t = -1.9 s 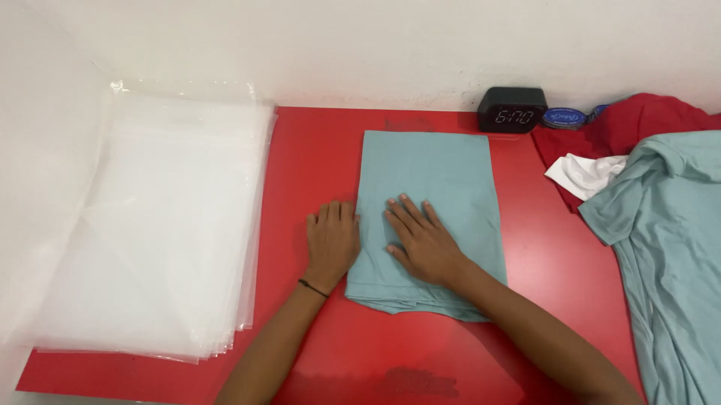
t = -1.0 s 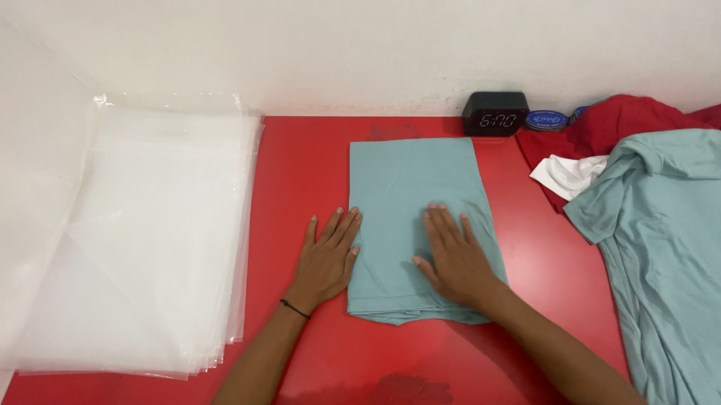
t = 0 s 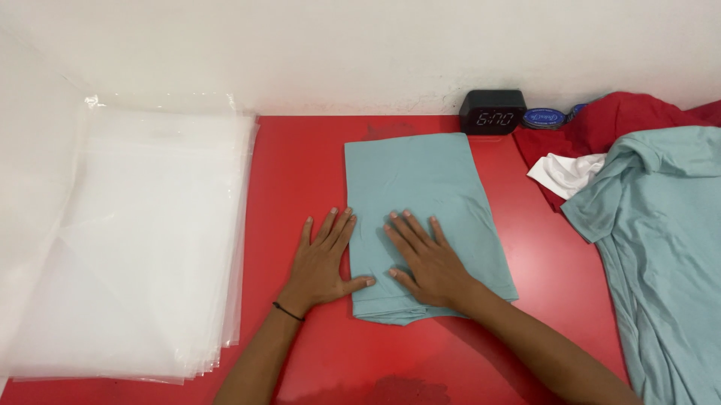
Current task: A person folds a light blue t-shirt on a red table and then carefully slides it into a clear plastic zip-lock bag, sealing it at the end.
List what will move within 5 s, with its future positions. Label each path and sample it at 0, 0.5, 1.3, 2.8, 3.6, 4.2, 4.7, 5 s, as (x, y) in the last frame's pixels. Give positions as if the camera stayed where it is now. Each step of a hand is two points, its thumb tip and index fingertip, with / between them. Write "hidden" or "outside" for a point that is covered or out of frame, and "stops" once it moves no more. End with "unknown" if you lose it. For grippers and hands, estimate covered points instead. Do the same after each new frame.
folded light blue t-shirt: (422, 226) (420, 227) (407, 256) (402, 231) (393, 209) (386, 214) stops
left hand: (376, 281)/(356, 219) (367, 276)/(348, 215) (372, 253)/(360, 212) (325, 186)/(318, 173) (306, 260)/(308, 249) (411, 236)/(412, 205) (359, 243)/(341, 206) (353, 241)/(340, 211)
right hand: (389, 268)/(385, 226) (441, 241)/(452, 206) (445, 245)/(456, 210) (483, 179)/(485, 169) (484, 265)/(480, 255) (421, 240)/(419, 209) (450, 247)/(461, 211) (468, 229)/(479, 199)

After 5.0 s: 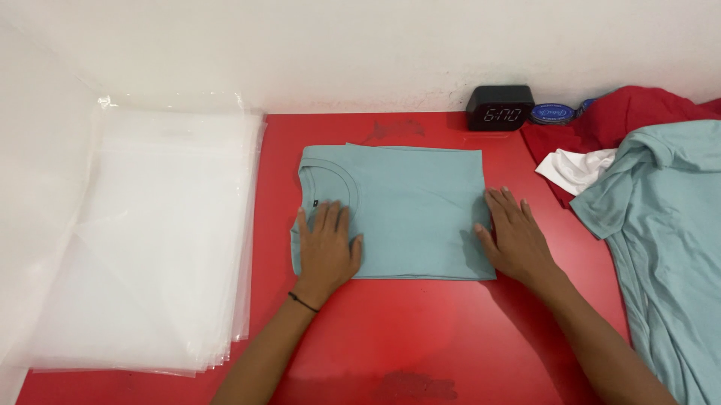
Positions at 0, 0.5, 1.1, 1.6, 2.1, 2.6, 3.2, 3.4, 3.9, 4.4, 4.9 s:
folded light blue t-shirt: (394, 211) (393, 209) (394, 210) (390, 230) stops
left hand: (360, 238)/(348, 209) (424, 194)/(413, 167) (362, 162)/(333, 145) (360, 179)/(329, 158) (360, 181)/(329, 160) (371, 183)/(351, 155) (373, 188)/(360, 162) (373, 187)/(360, 162) (373, 187)/(357, 161) (367, 183)/(343, 160) (367, 184)/(343, 162)
right hand: (476, 226)/(486, 196) (435, 193)/(443, 165) (449, 199)/(472, 168) (444, 215)/(474, 184) (428, 204)/(448, 171) (445, 208)/(469, 172) (453, 221)/(472, 190) (448, 214)/(468, 184) (422, 218)/(437, 183) (450, 215)/(469, 185) (435, 253)/(448, 213)

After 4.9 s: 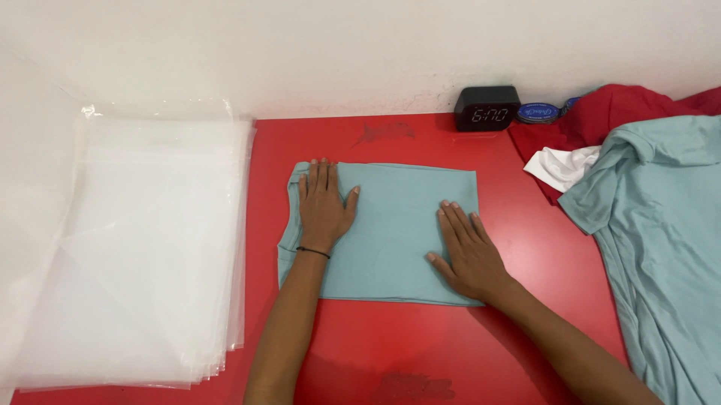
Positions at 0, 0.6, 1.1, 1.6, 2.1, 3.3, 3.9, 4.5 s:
folded light blue t-shirt: (382, 233) (382, 231) (381, 233) (382, 230) (390, 217) (392, 243) stops
left hand: (358, 187)/(333, 165) (358, 186)/(333, 164) (383, 207)/(361, 174) (409, 267)/(387, 201) (360, 240)/(333, 185) (365, 223)/(351, 190) (355, 215)/(336, 185) (322, 204)/(318, 181)
right hand: (428, 253)/(439, 213) (414, 279)/(422, 233) (455, 229)/(455, 201) (427, 206)/(427, 184) (451, 234)/(457, 231) (441, 234)/(446, 228) (426, 212)/(438, 179) (440, 188)/(430, 160)

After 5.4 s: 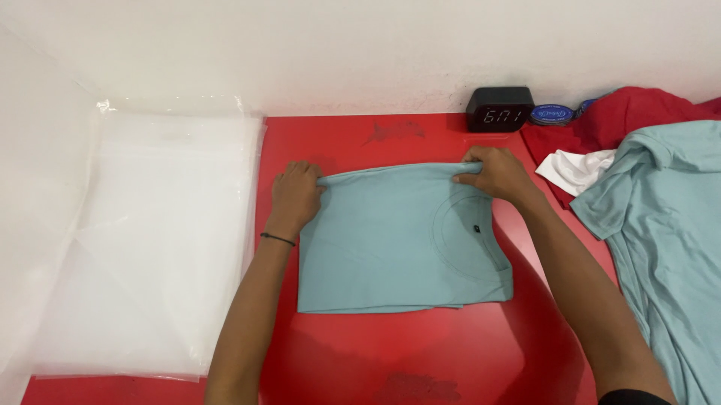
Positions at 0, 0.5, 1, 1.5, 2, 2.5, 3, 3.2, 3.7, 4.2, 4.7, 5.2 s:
folded light blue t-shirt: (401, 237) (405, 236) (408, 258) (406, 261) (406, 257) (407, 260) (405, 259) (406, 258) (406, 259) (406, 261) (406, 263) (412, 248)
left hand: (320, 191)/(318, 182) (314, 201)/(312, 193) (313, 282)/(315, 269) (318, 291)/(322, 277) (322, 294)/(326, 281) (359, 263)/(363, 236) (383, 260)/(377, 221) (356, 259)/(341, 222) (362, 268)/(348, 226) (383, 272)/(375, 231) (369, 294)/(347, 234) (333, 281)/(355, 253)
right hand: (458, 181)/(461, 166) (494, 201)/(500, 191) (499, 276)/(494, 271) (490, 296)/(490, 290) (501, 279)/(500, 275) (469, 267)/(468, 246) (429, 254)/(440, 214) (449, 251)/(464, 213) (451, 262)/(466, 214) (432, 286)/(437, 234) (472, 291)/(465, 256) (490, 233)/(490, 219)

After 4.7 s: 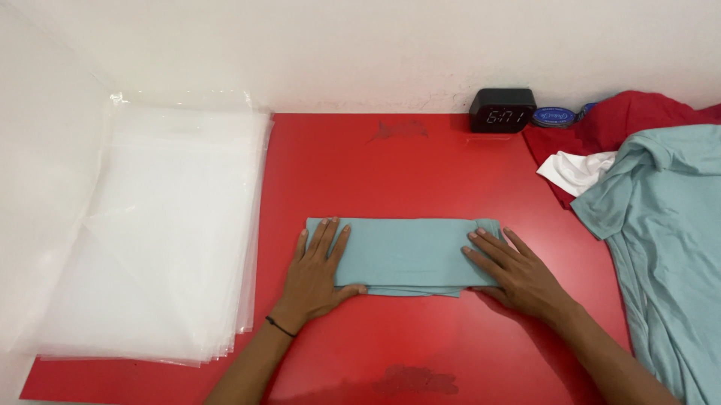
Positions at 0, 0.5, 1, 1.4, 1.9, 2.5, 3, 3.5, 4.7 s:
folded light blue t-shirt: (407, 256) (414, 242) (422, 227) (419, 225) (420, 223) (420, 224) (419, 223) (418, 223) (422, 193)
left hand: (370, 286)/(349, 228) (335, 274)/(356, 246) (341, 204)/(337, 197) (341, 193)/(332, 196) (346, 197)/(326, 192) (387, 237)/(378, 201) (382, 237)/(373, 203) (387, 237)/(379, 205) (334, 199)/(342, 187)
right hand: (472, 286)/(465, 251) (491, 228)/(491, 214) (496, 191)/(496, 181) (485, 206)/(485, 198) (488, 187)/(499, 169) (452, 240)/(456, 203) (440, 234)/(441, 197) (450, 223)/(464, 188) (493, 201)/(491, 188)

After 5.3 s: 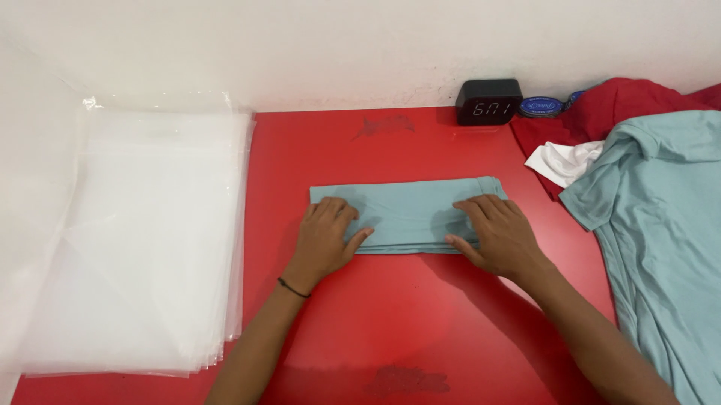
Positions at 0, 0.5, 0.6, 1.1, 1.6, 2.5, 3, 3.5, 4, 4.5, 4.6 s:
folded light blue t-shirt: (409, 217) (408, 218) (408, 218) (406, 217) (408, 214) (407, 214) (436, 195) (450, 173) stops
left hand: (369, 233)/(354, 220) (374, 226)/(363, 191) (363, 225)/(350, 191) (357, 222)/(336, 187) (384, 217)/(369, 180) (357, 212)/(329, 183) (354, 214)/(326, 184) (353, 217)/(328, 188) (338, 210)/(323, 190) (234, 202)/(193, 186) (238, 204)/(211, 194)
right hand: (449, 237)/(458, 206) (429, 222)/(436, 185) (439, 221)/(450, 183) (459, 209)/(472, 179) (429, 217)/(443, 178) (404, 224)/(416, 181) (424, 208)/(425, 175) (438, 185)/(438, 154) (441, 186)/(445, 159) (448, 181)/(453, 160) (449, 179)/(453, 161)

